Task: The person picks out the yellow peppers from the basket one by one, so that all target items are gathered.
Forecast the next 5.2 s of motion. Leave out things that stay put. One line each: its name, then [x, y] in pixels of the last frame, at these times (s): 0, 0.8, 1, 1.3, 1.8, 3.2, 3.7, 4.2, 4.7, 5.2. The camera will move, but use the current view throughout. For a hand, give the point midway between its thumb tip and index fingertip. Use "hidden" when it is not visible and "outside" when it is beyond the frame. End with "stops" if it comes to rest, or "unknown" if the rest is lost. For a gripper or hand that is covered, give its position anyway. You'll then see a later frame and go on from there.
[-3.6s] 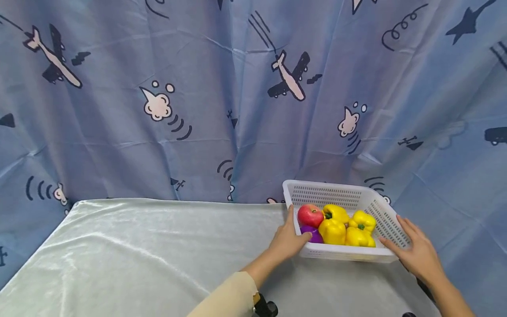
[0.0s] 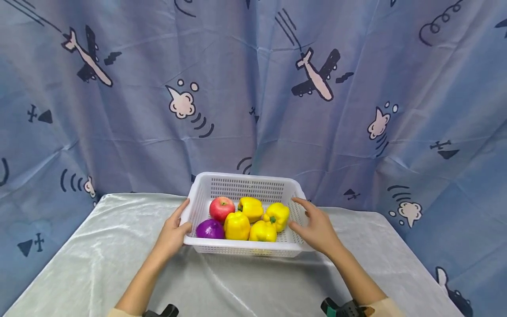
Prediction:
yellow bell pepper: [276, 217] [276, 217] [276, 217] [275, 216] [274, 215] [295, 202] [303, 199] [317, 195] [333, 199] [334, 210]
right hand: [299, 210] [281, 203] [278, 205] [277, 208] [276, 210] [302, 198] [313, 193] [331, 190] [348, 192] [350, 200]

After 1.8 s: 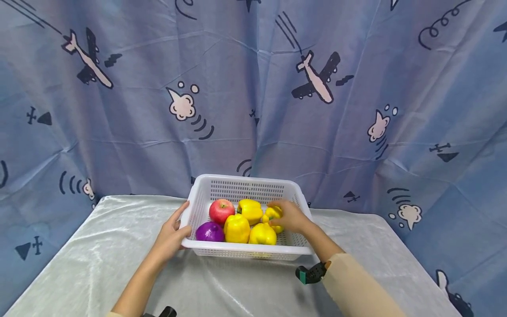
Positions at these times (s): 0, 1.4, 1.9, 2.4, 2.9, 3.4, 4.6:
yellow bell pepper: [274, 217] [295, 205] [303, 201] [318, 197] [333, 201] [334, 212] [331, 218]
right hand: [277, 212] [302, 200] [314, 196] [332, 192] [349, 194] [350, 203] [346, 209]

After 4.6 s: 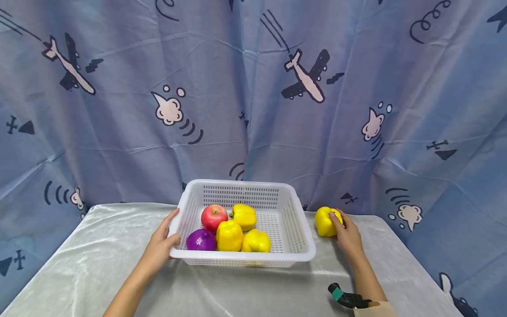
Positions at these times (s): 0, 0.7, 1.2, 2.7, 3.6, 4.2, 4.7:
right hand: [343, 211] [338, 212] [339, 213] [343, 193] [277, 218] [267, 232] [257, 237]

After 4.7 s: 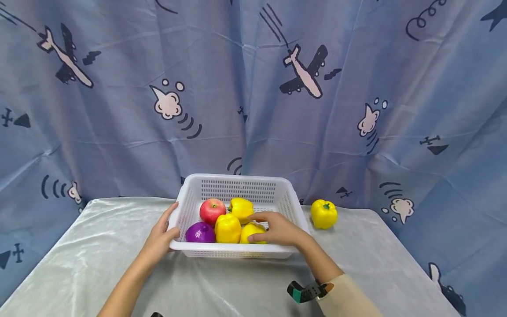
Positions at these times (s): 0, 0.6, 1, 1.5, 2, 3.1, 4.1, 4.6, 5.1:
yellow bell pepper: [253, 234] [254, 233] [256, 229] [259, 228] [255, 225] [262, 213] [295, 198] [334, 191] [357, 191]
right hand: [255, 230] [259, 221] [265, 211] [265, 211] [260, 219] [268, 207] [304, 198] [344, 188] [368, 185]

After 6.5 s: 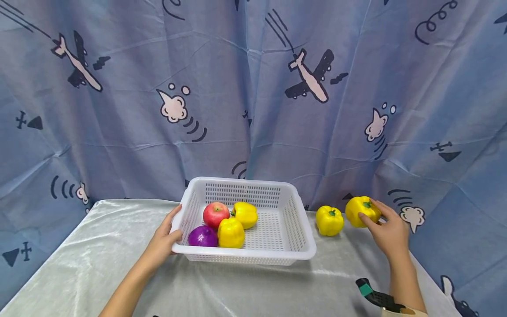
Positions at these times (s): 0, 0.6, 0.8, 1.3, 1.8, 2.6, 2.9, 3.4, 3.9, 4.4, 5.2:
yellow bell pepper: [362, 211] [357, 218] [355, 220] stops
yellow bell pepper: [231, 233] [231, 233] [231, 233] [231, 233] [231, 233] [231, 233] [231, 233] [231, 233] [230, 233] [234, 234] [283, 214]
right hand: [374, 206] [368, 212] [366, 215] [365, 219] [366, 214] [326, 199] [283, 203] [239, 213] [230, 226] [234, 231] [292, 206]

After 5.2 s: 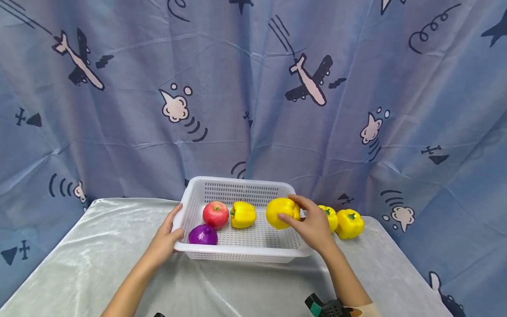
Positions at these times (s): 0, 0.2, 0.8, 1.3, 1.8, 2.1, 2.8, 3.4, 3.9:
yellow bell pepper: [282, 213] [297, 212] [315, 217] [316, 220] [318, 222] [322, 228] [332, 230] [341, 229] [337, 234]
right hand: [291, 206] [306, 206] [329, 209] [327, 210] [329, 212] [333, 218] [337, 225] [345, 227] [341, 233]

